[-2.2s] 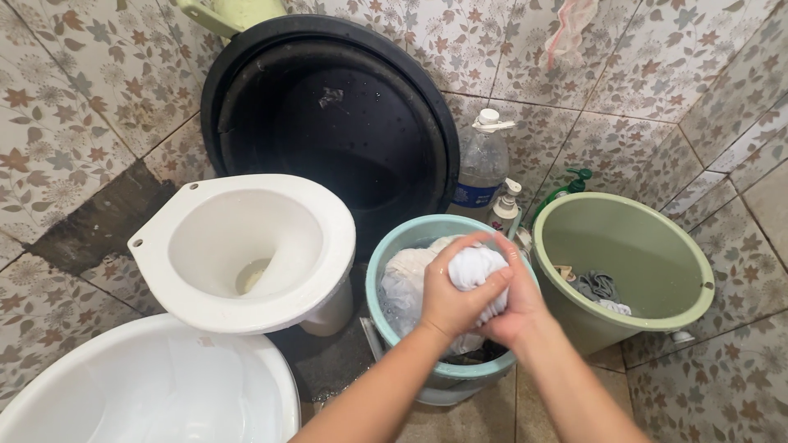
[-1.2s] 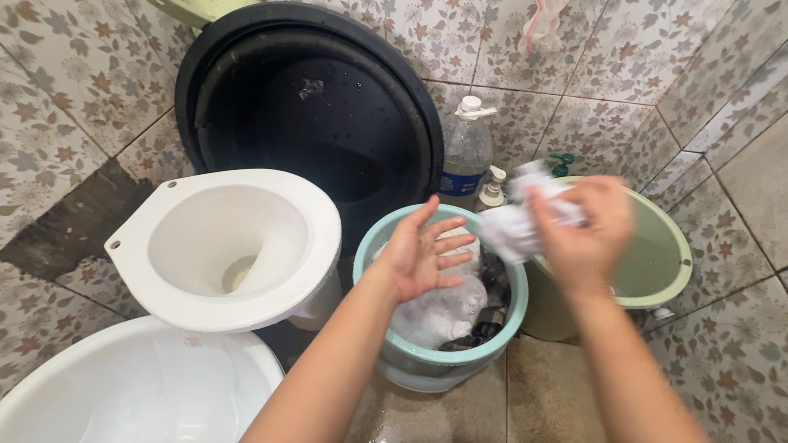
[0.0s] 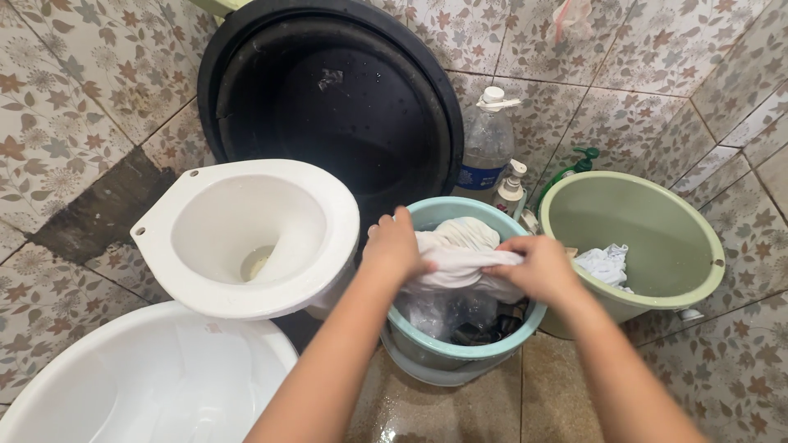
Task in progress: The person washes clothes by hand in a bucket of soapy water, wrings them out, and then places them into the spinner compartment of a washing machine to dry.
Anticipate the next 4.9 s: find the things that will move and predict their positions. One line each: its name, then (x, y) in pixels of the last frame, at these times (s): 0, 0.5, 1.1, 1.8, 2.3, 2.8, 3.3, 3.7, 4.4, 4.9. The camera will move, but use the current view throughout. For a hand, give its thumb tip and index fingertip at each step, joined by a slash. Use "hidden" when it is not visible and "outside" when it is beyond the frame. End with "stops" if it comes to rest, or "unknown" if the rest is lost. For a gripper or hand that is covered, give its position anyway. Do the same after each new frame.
small white cloth: (458, 266) (443, 275) (495, 240) (478, 247) (646, 198) (556, 260) stops
pale pinkish cloth: hidden (404, 256) (404, 256) (404, 256) (464, 277) (439, 254) (447, 265) (430, 274) (454, 234) (465, 238)
left hand: (430, 268)/(407, 222) (427, 325)/(419, 284) (502, 236)/(477, 173) (472, 224)/(490, 229) (454, 271)/(461, 235) (455, 239)/(464, 214) (438, 291)/(444, 257) (429, 315)/(419, 272) (433, 192)/(455, 193) (490, 244)/(472, 202)
right hand: (489, 273)/(497, 259) (465, 263)/(462, 274) (507, 209)/(467, 212) (467, 227)/(487, 237) (622, 213)/(652, 203) (451, 300)/(456, 255) (492, 250)/(484, 232) (458, 260)/(452, 250) (498, 216)/(476, 211) (500, 204)/(463, 209)

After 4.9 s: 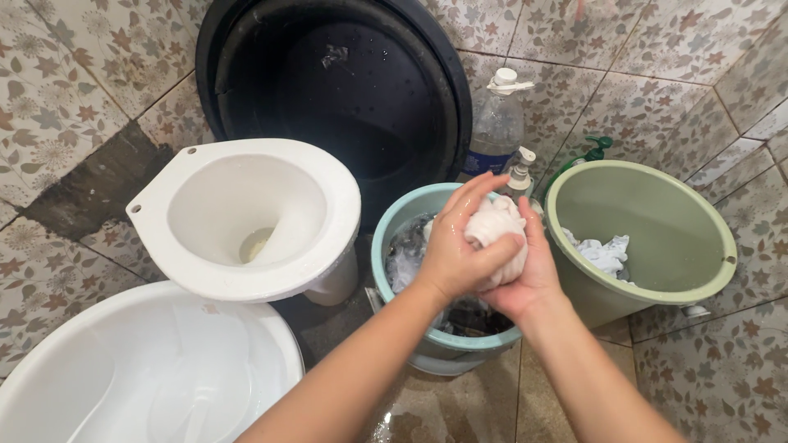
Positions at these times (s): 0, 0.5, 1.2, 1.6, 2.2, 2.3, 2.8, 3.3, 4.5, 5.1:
pale pinkish cloth: (495, 234) (476, 264) (588, 242) stops
pale lavender cloth: (405, 267) (405, 267) (427, 287) (471, 206) (448, 278) (442, 282) (490, 246) (524, 249) (633, 269) (633, 269)
cream-white cloth: (450, 239) (450, 239) (450, 239) (450, 239) (450, 239) (450, 239) (450, 239) (450, 239) (469, 265) (488, 198)
left hand: (512, 240)/(496, 195) (472, 232)/(494, 244) (428, 308)/(423, 302) (466, 130)/(471, 154) (430, 303)/(429, 280) (433, 309)/(430, 284) (489, 255)/(478, 219) (506, 203)/(504, 214) (475, 228)/(468, 229) (467, 198)/(464, 179)
right hand: (523, 199)/(481, 202) (477, 241)/(493, 254) (573, 214)/(603, 186) (462, 264)/(474, 214) (470, 300)/(454, 289) (468, 296)/(454, 285) (532, 214)/(476, 240) (528, 207)/(530, 217) (462, 305)/(467, 296) (535, 220)/(519, 201)

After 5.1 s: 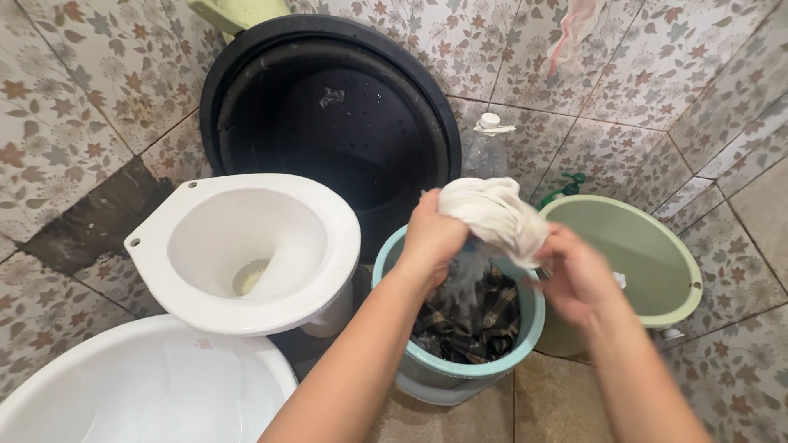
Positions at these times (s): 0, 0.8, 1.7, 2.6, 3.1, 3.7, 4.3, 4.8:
cream-white cloth: (495, 215) (486, 266) (593, 259) hidden hidden hidden hidden hidden
dark plaid garment: (465, 320) (465, 320) (475, 297) (477, 284) (469, 291) (505, 264) (505, 264) (453, 266)
left hand: (473, 216)/(470, 198) (484, 241)/(503, 256) (467, 301)/(465, 297) (455, 283)/(466, 218) (430, 330)/(416, 243) (457, 223)/(455, 211) (507, 202)/(495, 187) (411, 207)/(432, 203)
right hand: (539, 237)/(523, 219) (495, 242)/(487, 239) (535, 291)/(529, 235) (503, 283)/(481, 247) (491, 264)/(489, 266) (581, 266)/(562, 256) (520, 249)/(481, 234) (503, 245)/(460, 257)

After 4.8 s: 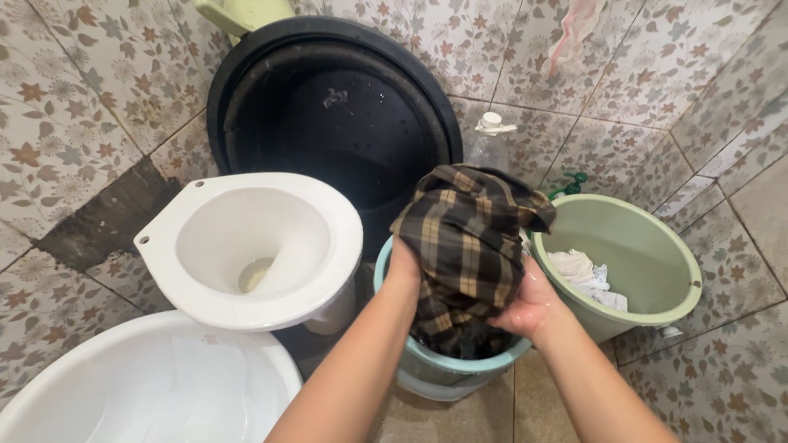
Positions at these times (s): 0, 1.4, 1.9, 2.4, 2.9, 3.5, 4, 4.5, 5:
dark plaid garment: (468, 246) (505, 269) (570, 244) (659, 238) (656, 258) stops
dark plaid garment: hidden hidden (498, 315) (498, 315) (489, 314) (555, 222) (592, 213) (559, 210) (558, 245)
left hand: (418, 203)/(438, 200) (462, 282)/(477, 308) (485, 259)/(523, 294) (461, 267)/(446, 260) (452, 351)/(437, 340) (457, 336)/(434, 249) (434, 232)/(436, 228) (441, 174)/(465, 166) (499, 214)/(517, 212)
right hand: (506, 238)/(465, 250) (535, 253)/(508, 252) (611, 238)/(580, 225) (706, 205)/(704, 209) (474, 357)/(473, 308) (569, 169)/(571, 165) (650, 168)/(663, 156) (545, 245)/(510, 244) (532, 258)/(502, 246)

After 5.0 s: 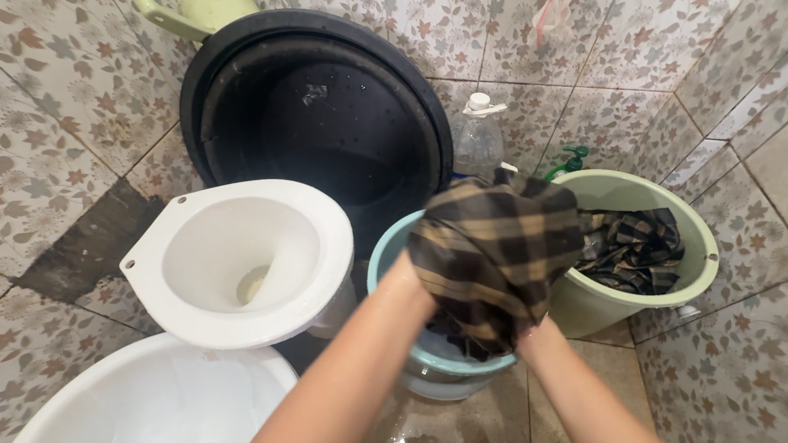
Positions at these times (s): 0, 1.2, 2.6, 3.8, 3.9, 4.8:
dark plaid garment: (492, 258) (441, 274) (460, 260) (613, 233) (618, 244) (602, 228)
left hand: (476, 207)/(496, 204) (417, 229)/(429, 216) (456, 249)/(471, 265) (445, 211)/(451, 215) (451, 213)/(455, 217) (467, 216)/(458, 214)
right hand: (518, 250)/(487, 238) (507, 233)/(469, 231) (491, 242)/(471, 242) (630, 234)/(656, 235) (587, 265)/(606, 263) (467, 308)/(468, 305)

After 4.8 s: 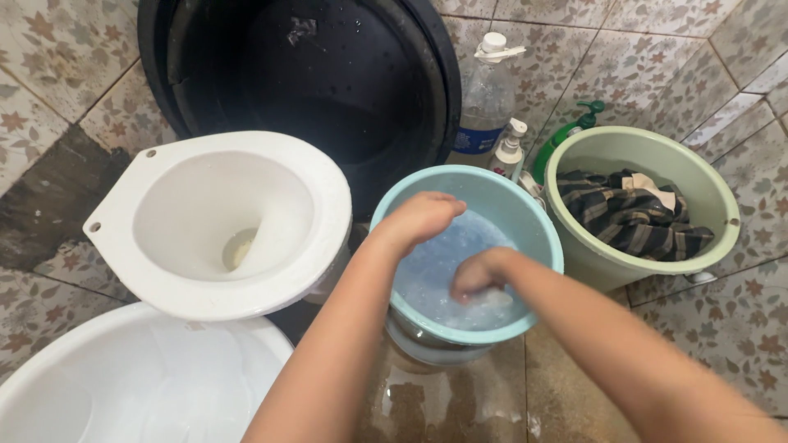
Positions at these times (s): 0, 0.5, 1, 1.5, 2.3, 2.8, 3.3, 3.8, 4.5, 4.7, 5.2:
larger white garment: (483, 299) (538, 181) (459, 268) (446, 218) (483, 222) (480, 263) (694, 199) (775, 233) stops
green bucket: (640, 203) (640, 203) (640, 203) (640, 203) (640, 203) (640, 203) (640, 203) (645, 226) (660, 298) (638, 315) (638, 315)
light blue bucket: (465, 256) (465, 256) (465, 256) (465, 256) (465, 256) (465, 256) (465, 256) (465, 256) (465, 256) (465, 256) (430, 245)
left hand: (465, 206)/(453, 202) (466, 256)/(465, 220) (431, 270)/(426, 251) (448, 258)/(433, 225) (430, 207)/(444, 164) (442, 226)/(482, 226) (480, 238)/(473, 220) (473, 254)/(472, 235) (415, 235)/(407, 253) (403, 229)/(398, 254) (385, 289)/(378, 294)
right hand: (465, 297)/(466, 294) (564, 88)/(552, 87) (482, 265)/(477, 247) (456, 209)/(452, 182) (487, 184)/(458, 181) (469, 230)/(474, 237) (684, 176)/(666, 174) (644, 270)/(636, 251) (605, 351)/(608, 349) (584, 183)/(583, 177) (497, 226)/(501, 194)

